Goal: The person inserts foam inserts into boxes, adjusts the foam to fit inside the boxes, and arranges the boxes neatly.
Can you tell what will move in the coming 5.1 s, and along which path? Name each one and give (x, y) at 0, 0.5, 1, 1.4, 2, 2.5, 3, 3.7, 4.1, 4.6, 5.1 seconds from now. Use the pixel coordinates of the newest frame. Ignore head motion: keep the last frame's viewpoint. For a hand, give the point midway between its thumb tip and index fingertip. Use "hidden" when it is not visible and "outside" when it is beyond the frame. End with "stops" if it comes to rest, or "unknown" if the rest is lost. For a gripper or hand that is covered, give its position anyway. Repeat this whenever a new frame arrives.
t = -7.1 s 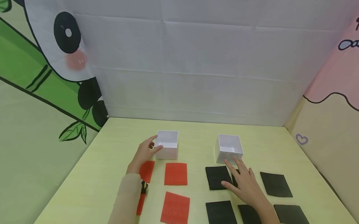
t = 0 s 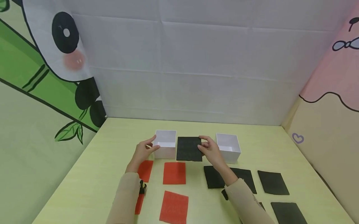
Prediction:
black foam square: (189, 149) (182, 139) (176, 134) (172, 133) (166, 135) (165, 136) (165, 137) stops
right hand: (193, 141) (186, 132) (179, 127) (175, 127) (170, 128) (170, 131) (169, 133) (167, 136) (166, 138) (164, 137) (151, 141)

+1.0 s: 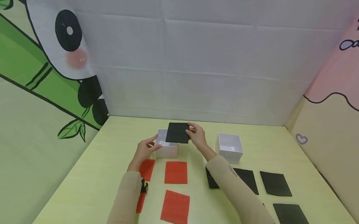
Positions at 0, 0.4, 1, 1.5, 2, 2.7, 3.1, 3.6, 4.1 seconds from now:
black foam square: (178, 133) (174, 132) (168, 134) (167, 136) (167, 136) stops
right hand: (182, 127) (178, 126) (172, 128) (172, 130) (171, 132) (169, 135) (168, 137) (166, 136) (153, 140)

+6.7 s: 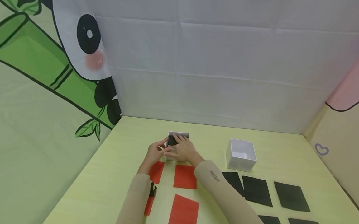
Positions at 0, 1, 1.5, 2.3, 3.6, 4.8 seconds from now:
right hand: (163, 149) (167, 150) (175, 146) (172, 147) (185, 150) (206, 167)

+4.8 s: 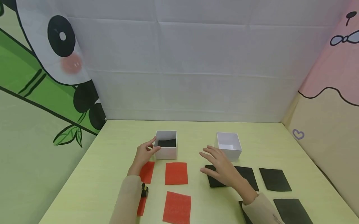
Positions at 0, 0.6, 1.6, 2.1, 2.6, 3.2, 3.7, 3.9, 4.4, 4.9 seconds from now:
black foam square: (245, 214) (245, 214) (245, 214) (245, 214) (245, 214) (260, 214) (262, 215) (261, 215) (251, 199) (234, 176)
right hand: (195, 161) (208, 174) (233, 200) (243, 210) (247, 214) (246, 213) (253, 208) (253, 202) (247, 185) (231, 166)

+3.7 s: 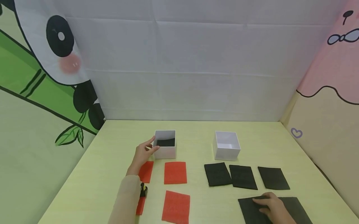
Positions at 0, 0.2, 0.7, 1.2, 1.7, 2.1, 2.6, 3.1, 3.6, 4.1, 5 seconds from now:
black foam square: (255, 212) (255, 211) (245, 196) (229, 174) (217, 165) (210, 161) (200, 153) (192, 145) (183, 140) (176, 134) (164, 137)
right hand: (251, 206) (250, 200) (244, 183) (229, 164) (218, 156) (212, 152) (203, 145) (194, 138) (186, 133) (177, 128) (167, 129)

